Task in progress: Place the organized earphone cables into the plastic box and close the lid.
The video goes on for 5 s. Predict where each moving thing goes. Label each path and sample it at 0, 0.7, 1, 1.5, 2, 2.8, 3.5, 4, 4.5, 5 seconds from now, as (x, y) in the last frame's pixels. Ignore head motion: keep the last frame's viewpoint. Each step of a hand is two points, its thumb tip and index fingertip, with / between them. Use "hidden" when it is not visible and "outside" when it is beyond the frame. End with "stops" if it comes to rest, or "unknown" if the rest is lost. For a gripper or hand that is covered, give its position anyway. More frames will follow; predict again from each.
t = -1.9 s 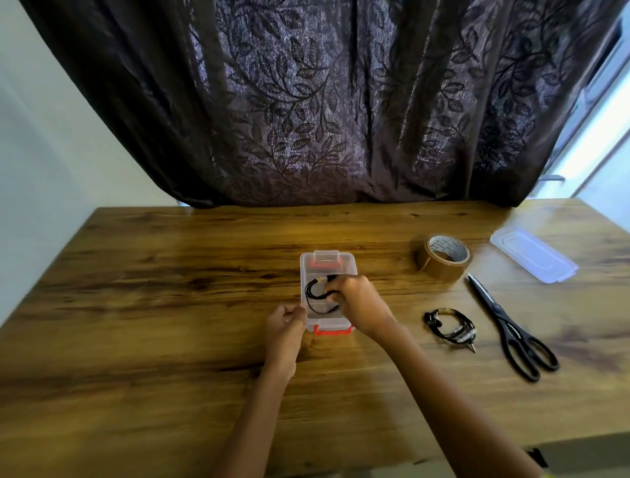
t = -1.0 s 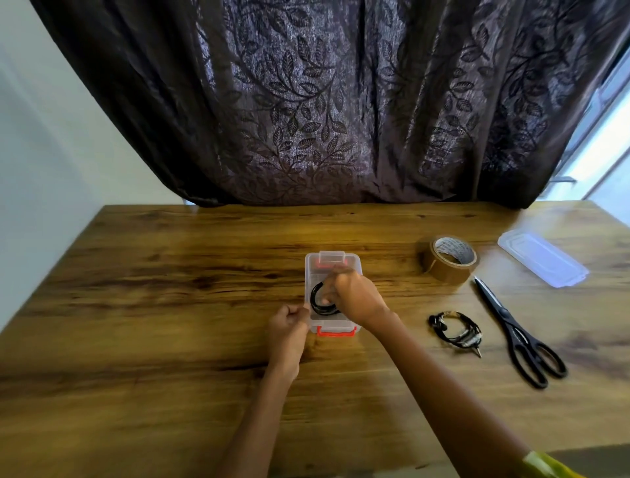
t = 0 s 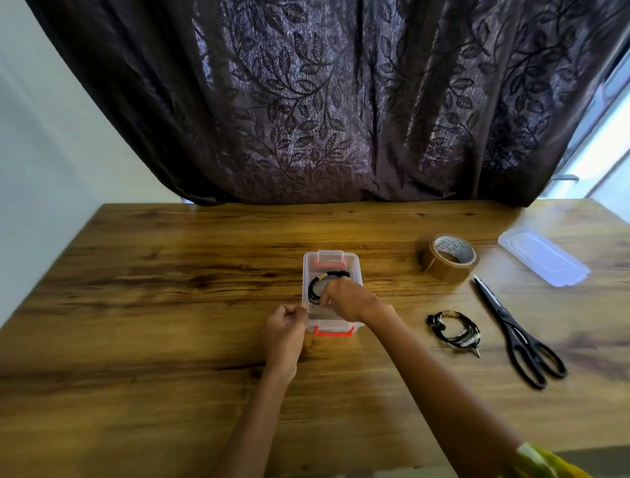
coiled black earphone cable: (455, 331) (455, 331) (455, 329) (439, 309) (342, 287) (320, 303) (325, 304) (330, 309) stops
right hand: (332, 301)/(323, 301) (428, 319)/(431, 309) (439, 348)/(445, 338) (433, 314)/(429, 309) (346, 293)/(341, 282) (333, 309)/(320, 307) (339, 292)/(325, 282) (346, 291)/(337, 290) (357, 286)/(353, 282) (482, 282)/(481, 282)

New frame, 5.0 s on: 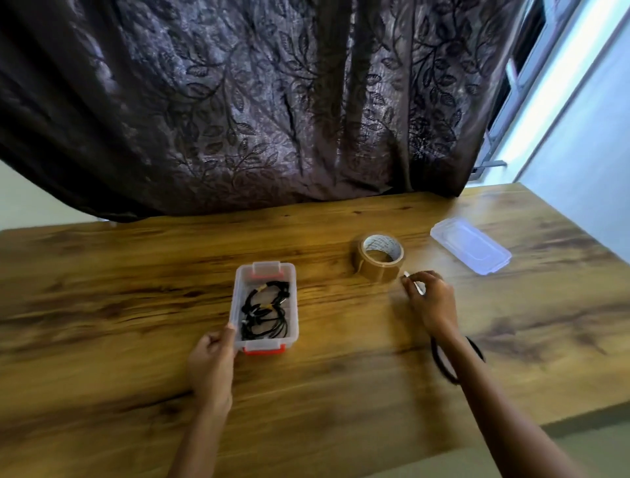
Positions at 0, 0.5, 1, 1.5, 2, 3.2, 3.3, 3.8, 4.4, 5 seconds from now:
clear plastic lid: (471, 245) (471, 245) (468, 244) (374, 213) (286, 289) (268, 302) stops
right hand: (408, 280)/(408, 280) (466, 269)/(472, 265) (471, 268)/(470, 271) (398, 251)/(394, 249) (319, 305)/(311, 307) (303, 315)/(300, 306) (301, 320)/(301, 305) (290, 353)/(285, 319) (278, 352)/(283, 315) (278, 318)/(288, 300)

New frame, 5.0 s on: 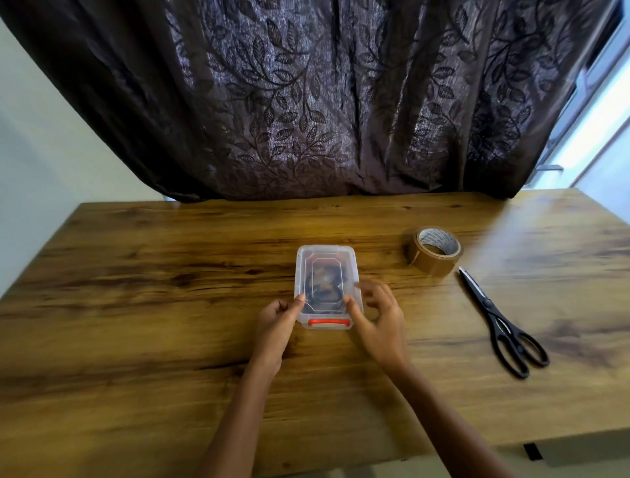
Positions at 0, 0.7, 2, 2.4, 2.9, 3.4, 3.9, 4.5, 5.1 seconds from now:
clear plastic box with red latches: (327, 288) (328, 286) (327, 285) (356, 275) (506, 241) (609, 238) outside outside outside
clear plastic lid: (327, 282) (327, 282) (327, 282) (356, 273) (503, 239) (609, 236) outside outside outside
left hand: (303, 296)/(303, 308) (302, 296)/(303, 307) (302, 294)/(304, 308) (330, 289)/(332, 301) (490, 257)/(486, 272) (605, 252)/(590, 268) (564, 244)/(567, 252) (559, 251)/(562, 257) (555, 250)/(559, 255)
right hand: (345, 295)/(353, 280) (348, 247)/(344, 248) (355, 301)/(349, 299) (387, 293)/(375, 294) (548, 259)/(530, 258) outside outside outside outside

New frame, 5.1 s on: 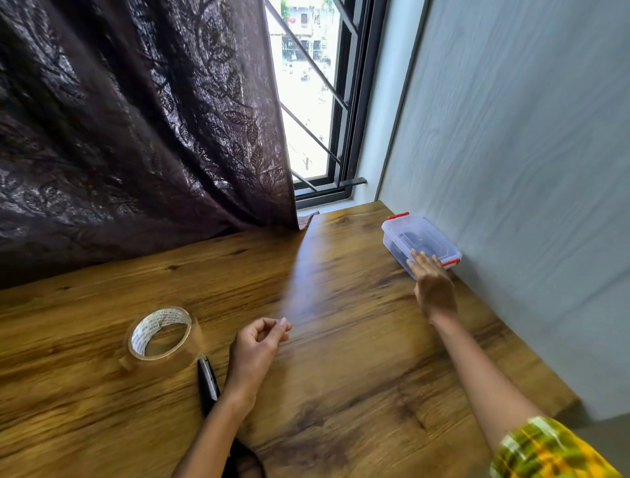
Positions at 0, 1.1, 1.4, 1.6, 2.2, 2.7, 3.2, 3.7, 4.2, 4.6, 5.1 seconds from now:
roll of brown tape: (162, 339) (166, 338) (167, 337) (167, 337) (186, 345) (279, 326) (310, 329) (326, 332) (357, 342) (380, 336) (453, 304)
black scissors: (214, 408) (214, 408) (209, 444) (208, 445) (273, 396) (461, 350) (505, 342) (542, 365) stops
left hand: (284, 320)/(291, 324) (194, 353)/(122, 330) (191, 351)/(118, 332) (191, 351)/(118, 332) (213, 361)/(145, 338) (307, 354)/(248, 316) (339, 364)/(282, 311) (357, 371)/(300, 310) (388, 387)/(333, 322) (393, 386)/(338, 311) (386, 378)/(340, 319)
right hand: (430, 278)/(418, 265) (199, 431)/(228, 372) outside/(227, 388) (183, 475)/(224, 394) (280, 402)/(285, 379) (445, 350)/(461, 336) (491, 335)/(501, 324) (474, 331)/(487, 325) (378, 339)/(372, 340) (406, 336)/(397, 335) (471, 303)/(469, 310)

